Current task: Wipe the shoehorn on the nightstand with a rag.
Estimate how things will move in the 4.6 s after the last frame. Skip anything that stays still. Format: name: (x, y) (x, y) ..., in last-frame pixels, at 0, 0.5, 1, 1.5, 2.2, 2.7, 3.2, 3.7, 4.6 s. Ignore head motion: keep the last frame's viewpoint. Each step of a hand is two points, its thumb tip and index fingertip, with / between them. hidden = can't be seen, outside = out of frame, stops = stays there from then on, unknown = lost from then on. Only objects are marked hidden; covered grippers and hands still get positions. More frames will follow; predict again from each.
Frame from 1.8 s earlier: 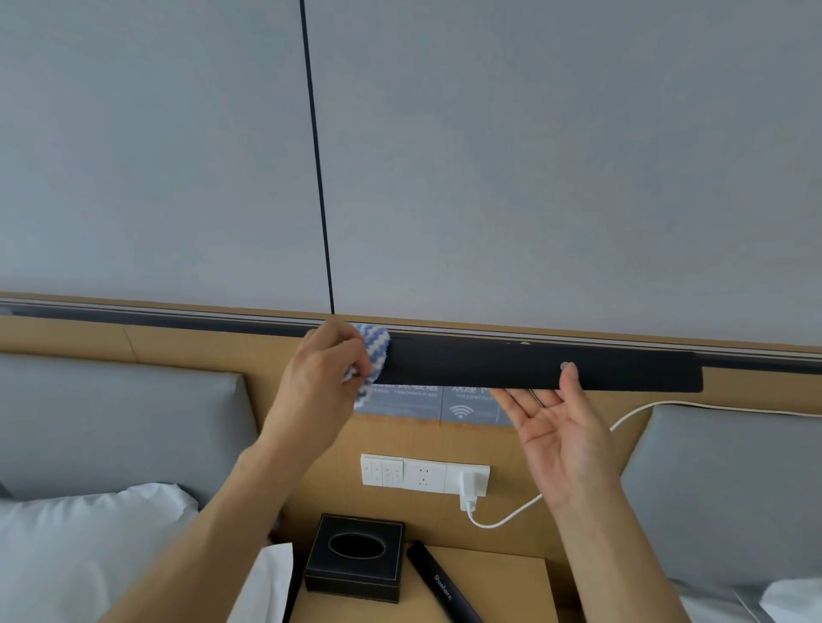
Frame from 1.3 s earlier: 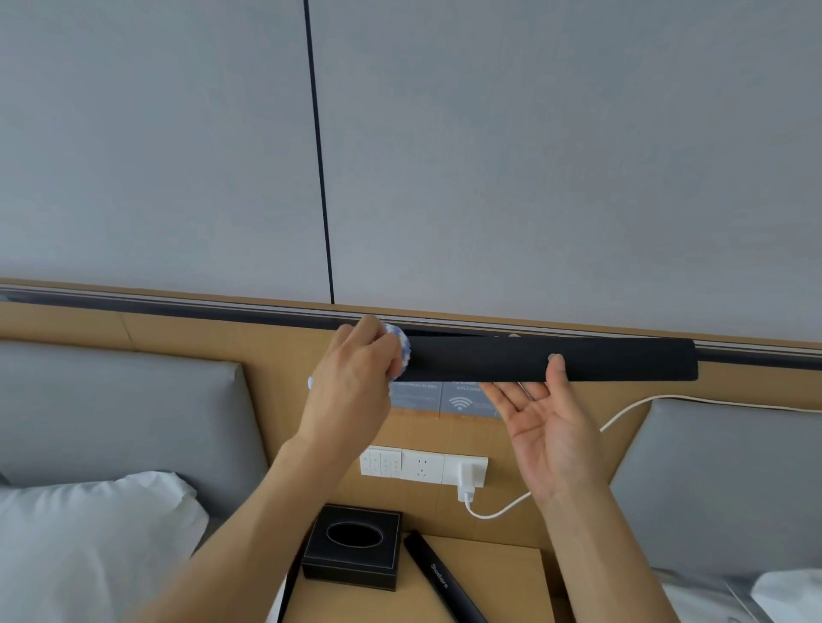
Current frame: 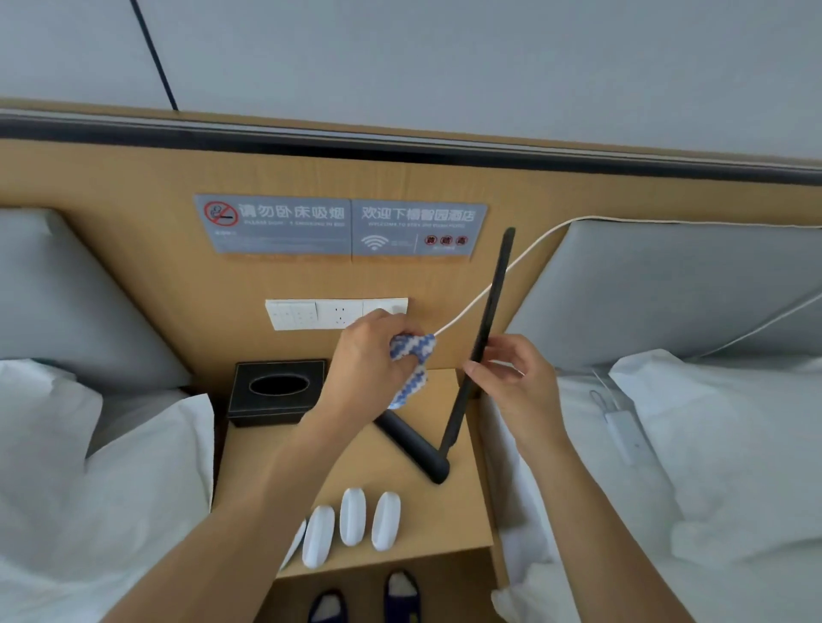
blue and white striped rag: (410, 364) (379, 405) (366, 420) (357, 427) (338, 433) (323, 443) (305, 431) (279, 388) (247, 81)
black shoehorn: (482, 340) (456, 393) (433, 389) (414, 377) (450, 430) stops
black shoehorn: (406, 438) (406, 438) (406, 438) (406, 438) (383, 420) (381, 425) (400, 429) (323, 334) (338, 182)
left hand: (411, 354)/(421, 333) (366, 405)/(376, 401) (361, 412)/(363, 395) (354, 423)/(354, 406) (332, 428)/(332, 410) (319, 434)/(316, 417) (299, 422)/(299, 399) (264, 379)/(261, 350) (254, 21)/outside
right hand: (465, 364)/(479, 341) (469, 413)/(487, 415) (454, 440)/(473, 440) (438, 433)/(459, 428) (401, 463)/(413, 440) (398, 463)/(411, 445) (418, 484)/(428, 459) (335, 430)/(340, 369) (350, 250)/(325, 200)

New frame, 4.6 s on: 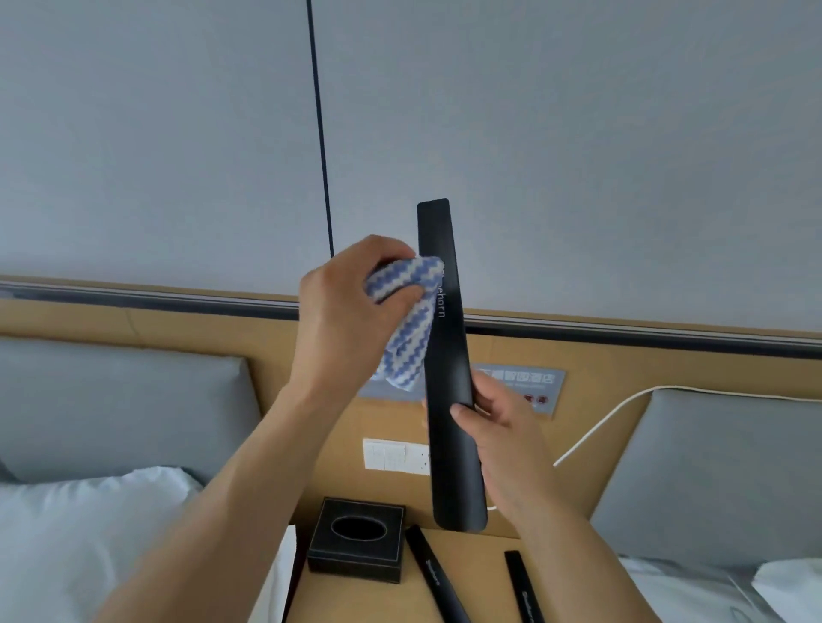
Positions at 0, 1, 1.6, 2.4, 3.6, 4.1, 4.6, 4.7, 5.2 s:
blue and white striped rag: (407, 315) (455, 330) (473, 257) (457, 346) (435, 394) (436, 346) (467, 352) (437, 351) (382, 369)
black shoehorn: (448, 364) (474, 332) (477, 317) (564, 336) (547, 347) (513, 368) (528, 365) (547, 362) (536, 344)
left hand: (416, 287)/(414, 261) (451, 303)/(466, 276) (482, 216)/(492, 196) (429, 352)/(463, 338) (438, 372)/(462, 356) (427, 352)/(439, 336) (459, 363)/(473, 335) (427, 353)/(446, 331) (386, 358)/(387, 341)
right hand: (450, 408)/(437, 373) (477, 381)/(464, 345) (466, 360)/(463, 322) (554, 332)/(535, 322) (475, 383)/(477, 341) (489, 372)/(467, 380) (504, 368)/(480, 363) (519, 365)/(490, 363) (512, 356)/(492, 354)

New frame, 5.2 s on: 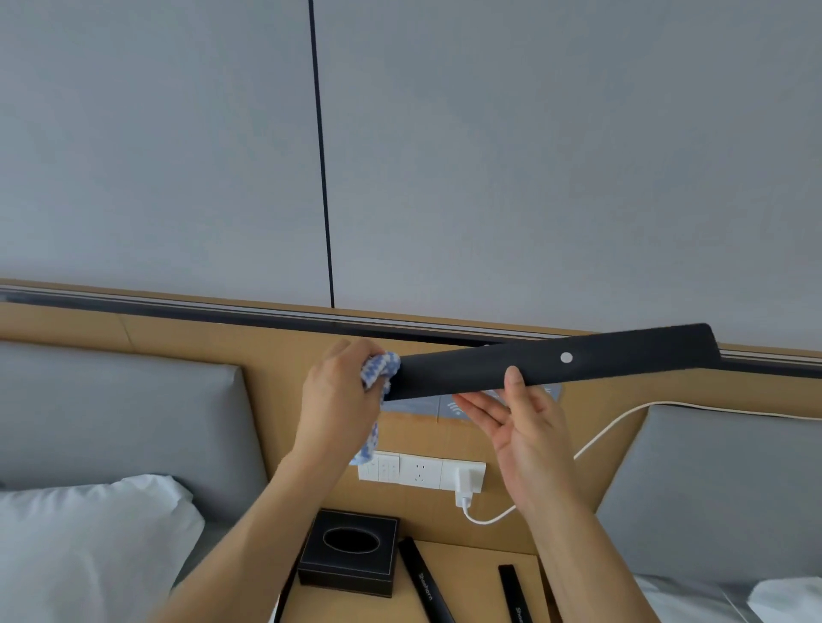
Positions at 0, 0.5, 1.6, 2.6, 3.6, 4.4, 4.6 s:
blue and white striped rag: (378, 383) (456, 402) (455, 241) (512, 503) (398, 603) outside outside
black shoehorn: (533, 362) (490, 367) (485, 389) (556, 548) (495, 573) (472, 586) outside
left hand: (382, 372)/(383, 355) (474, 393)/(484, 368) (463, 230)/(476, 206) (513, 517)/(530, 494) (402, 598)/(406, 574) outside/(399, 605) outside/(393, 608)
right hand: (509, 373)/(489, 370) (496, 373)/(472, 369) (469, 408)/(459, 389) (537, 516)/(515, 502) outside outside outside

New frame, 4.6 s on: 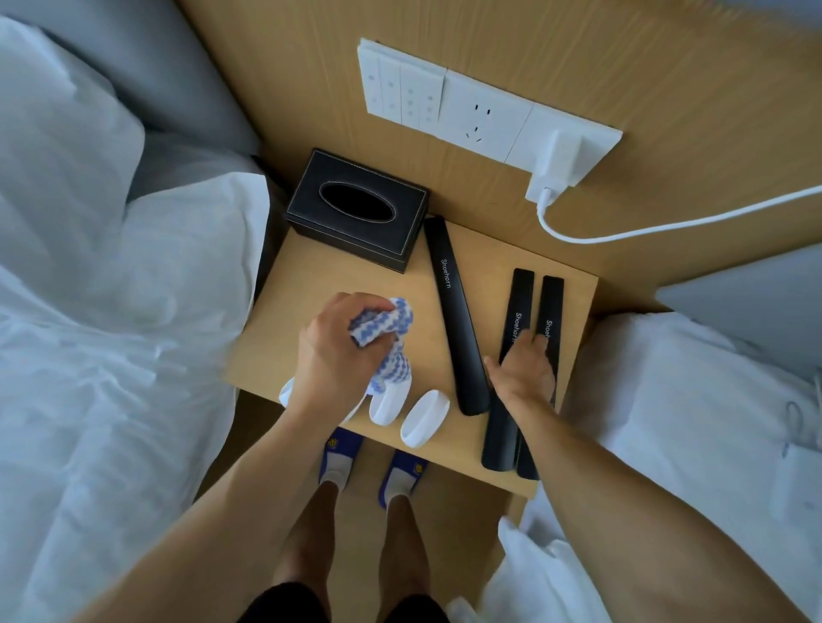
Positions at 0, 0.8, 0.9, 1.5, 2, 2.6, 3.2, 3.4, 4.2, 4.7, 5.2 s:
blue and white striped rag: (388, 335) (354, 323) (345, 316) (112, 20) hidden hidden hidden hidden hidden hidden outside
black shoehorn: (456, 313) (477, 318) (479, 321) (374, 151) hidden hidden hidden hidden hidden hidden hidden
left hand: (383, 337)/(387, 307) (352, 319)/(356, 290) (345, 310)/(346, 280) (114, 17)/outside unknown
right hand: (486, 358)/(523, 339) (475, 365)/(504, 337) (470, 374)/(502, 346) (403, 291)/(365, 223) unknown

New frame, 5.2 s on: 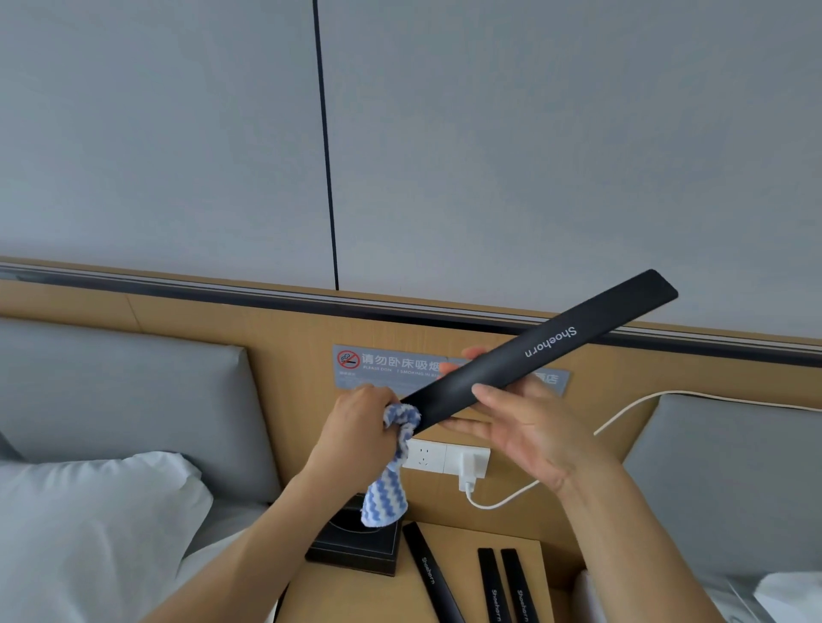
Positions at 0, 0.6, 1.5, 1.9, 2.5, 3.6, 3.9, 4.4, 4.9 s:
blue and white striped rag: (392, 460) (386, 468) (430, 288) (440, 228) (472, 365) (470, 403) (470, 455) (444, 520) (404, 592)
black shoehorn: (520, 356) (482, 374) (437, 417) (445, 369) (492, 338) (482, 386) (506, 432) (497, 526) outside
left hand: (389, 418)/(391, 413) (395, 428)/(394, 431) (421, 282)/(432, 266) (424, 222)/(435, 207) (464, 365)/(478, 350) (459, 403)/(477, 391) (457, 444)/(484, 424) (443, 497)/(448, 476) (404, 569)/(406, 552)
right hand: (468, 391)/(456, 361) (474, 390)/(466, 374) (437, 413)/(430, 378) (441, 370)/(438, 338) (507, 325)/(471, 328) (495, 388)/(473, 370) (502, 439)/(488, 412) (491, 543)/(503, 503) outside

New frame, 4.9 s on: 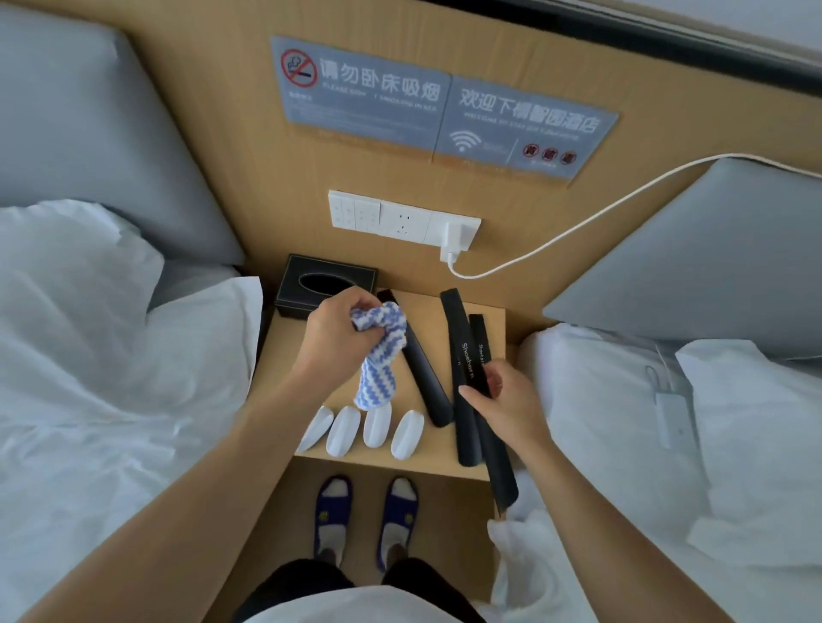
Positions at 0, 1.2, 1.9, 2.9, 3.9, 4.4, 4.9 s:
blue and white striped rag: (380, 347) (342, 365) (348, 351) (341, 217) (537, 70) outside outside
black shoehorn: (474, 389) (432, 358) (460, 375) stops
black shoehorn: (417, 360) (417, 360) (422, 348) (431, 244) (507, 144) (494, 76) (522, 40)
left hand: (380, 327)/(383, 313) (335, 352)/(336, 340) (342, 338)/(340, 326) (333, 196)/(333, 170) (523, 76)/(527, 60) outside outside
right hand: (460, 386)/(474, 373) (420, 346)/(435, 336) (414, 351)/(421, 346) (431, 258)/(422, 218) (520, 146)/(522, 74) (509, 75)/outside (567, 22)/outside

